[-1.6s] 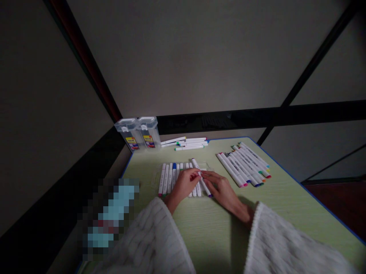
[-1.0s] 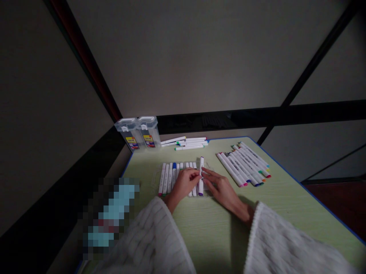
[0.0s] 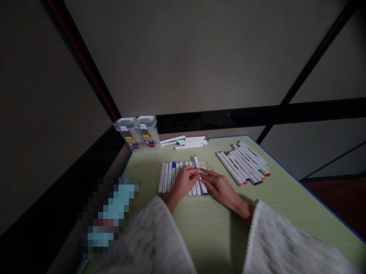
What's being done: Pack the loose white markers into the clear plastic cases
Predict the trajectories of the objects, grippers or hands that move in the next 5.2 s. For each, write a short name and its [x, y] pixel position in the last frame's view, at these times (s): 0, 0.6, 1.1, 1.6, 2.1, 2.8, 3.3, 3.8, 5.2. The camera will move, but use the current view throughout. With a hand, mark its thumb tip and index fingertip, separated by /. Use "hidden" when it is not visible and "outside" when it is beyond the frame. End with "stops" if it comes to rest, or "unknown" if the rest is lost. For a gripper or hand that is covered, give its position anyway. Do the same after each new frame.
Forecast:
white marker with purple ends: [200, 176] [200, 175] [201, 175] [200, 175] [200, 174] [197, 172] [202, 166] [232, 157] [239, 160]
left hand: [199, 175]/[203, 172] [197, 175]/[203, 174] [197, 175]/[204, 174] [196, 175]/[202, 171] [195, 176]/[196, 168] [194, 176]/[195, 167] [191, 173]/[191, 164] stops
right hand: [203, 181]/[194, 175] [201, 182]/[195, 177] [200, 182]/[196, 180] [200, 183]/[196, 178] [199, 185]/[201, 179] [202, 185]/[204, 189] [207, 178]/[209, 180] [233, 165]/[236, 170] [238, 163]/[243, 172]

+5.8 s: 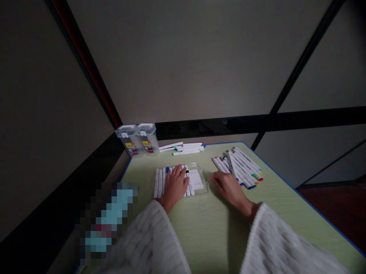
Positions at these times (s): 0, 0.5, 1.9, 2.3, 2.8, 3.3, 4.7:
white marker with green ends: [186, 153] [186, 153] [186, 153] [189, 154] [191, 158] [192, 163] [193, 169]
left hand: [187, 178]/[187, 169] [187, 178]/[187, 169] [190, 162]/[183, 153] [189, 161]/[183, 152] [188, 162]/[184, 159] [189, 162]/[184, 163] [185, 175]/[186, 172]
right hand: [212, 177]/[215, 185] [207, 182]/[211, 188] stops

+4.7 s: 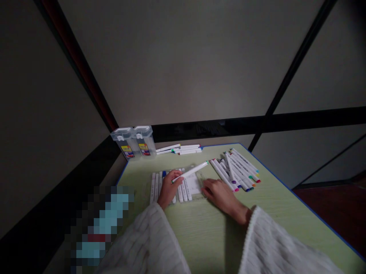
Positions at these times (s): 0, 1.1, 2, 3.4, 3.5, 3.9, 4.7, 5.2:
white marker with green ends: [190, 172] [188, 177] [187, 181] [186, 180] [186, 180] [189, 181] stops
left hand: [183, 178]/[184, 175] [176, 171]/[176, 174] [175, 172]/[171, 170] [189, 182]/[182, 165] [189, 181]/[183, 166] [189, 182]/[186, 170] [189, 183]/[187, 171] [189, 183]/[188, 173]
right hand: [204, 188]/[207, 192] [206, 183]/[201, 178] [200, 190]/[199, 190] [192, 203]/[187, 191] [191, 203]/[187, 190] [191, 200]/[188, 189] [192, 198]/[190, 190] [193, 197]/[191, 190]

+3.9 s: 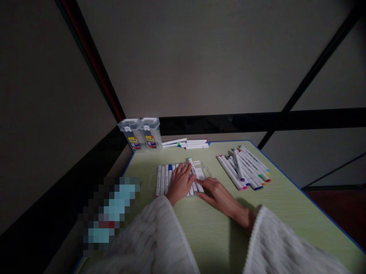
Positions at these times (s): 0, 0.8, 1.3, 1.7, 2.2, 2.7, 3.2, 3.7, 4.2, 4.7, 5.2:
white marker with green ends: [195, 176] [195, 176] [196, 175] [196, 175] [196, 175] [195, 173] [192, 170] [190, 169] [187, 169] [192, 177] [193, 177]
left hand: [194, 176]/[192, 164] [195, 177]/[193, 165] [194, 177]/[194, 167] [194, 177]/[194, 168] [192, 178]/[193, 168] [192, 178]/[194, 168] [193, 177]/[195, 173] [194, 173]/[194, 170] [194, 172]/[196, 169] [189, 180]/[203, 171] [190, 181]/[200, 168]
right hand: [197, 195]/[193, 183] [198, 192]/[196, 184] [198, 191]/[196, 185] [199, 191]/[196, 181] [198, 190]/[193, 181] [201, 190]/[195, 187] [203, 189]/[197, 190] [208, 189]/[197, 187] [209, 185]/[201, 182] [199, 195]/[192, 187] [197, 202]/[191, 191]

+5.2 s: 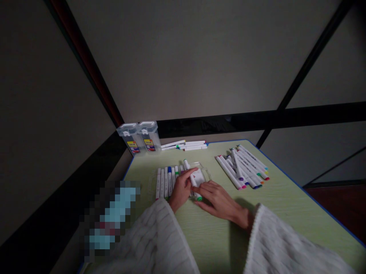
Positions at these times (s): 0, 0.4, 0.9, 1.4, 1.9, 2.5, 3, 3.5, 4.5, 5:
white marker with green ends: [192, 179] [194, 178] [210, 168] [225, 164] [228, 165] stops
left hand: [190, 182]/[199, 170] [191, 180]/[198, 168] [193, 179]/[198, 170] [193, 180]/[198, 174] [194, 179]/[199, 176] [194, 179]/[198, 176] [193, 179]/[197, 177] [192, 178]/[196, 177] [191, 178]/[196, 177] [188, 179]/[192, 175]
right hand: [196, 203]/[191, 193] [196, 203]/[193, 195] [204, 183]/[204, 180] [219, 176]/[219, 174] [225, 178]/[223, 174] [226, 178]/[225, 175] [219, 175]/[216, 173] [203, 161]/[200, 160] unknown

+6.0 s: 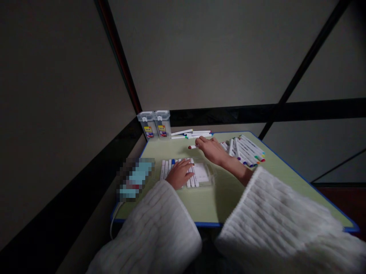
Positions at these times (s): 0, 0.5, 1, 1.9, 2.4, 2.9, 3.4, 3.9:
white marker with dark red ends: [200, 147] [204, 162] [202, 167] [197, 163] stops
left hand: [194, 173]/[197, 166] [193, 154]/[193, 154] [198, 161]/[194, 162] [197, 160]/[190, 155] [197, 159]/[191, 153] [195, 156]/[192, 155] [195, 155]/[192, 155] [199, 161]/[195, 155]
right hand: [202, 146]/[198, 147] [209, 166]/[201, 166] [204, 172]/[198, 171] [201, 183]/[200, 185] [201, 184]/[200, 187] [201, 188]/[201, 191] [201, 189]/[202, 192] [201, 187]/[201, 189]

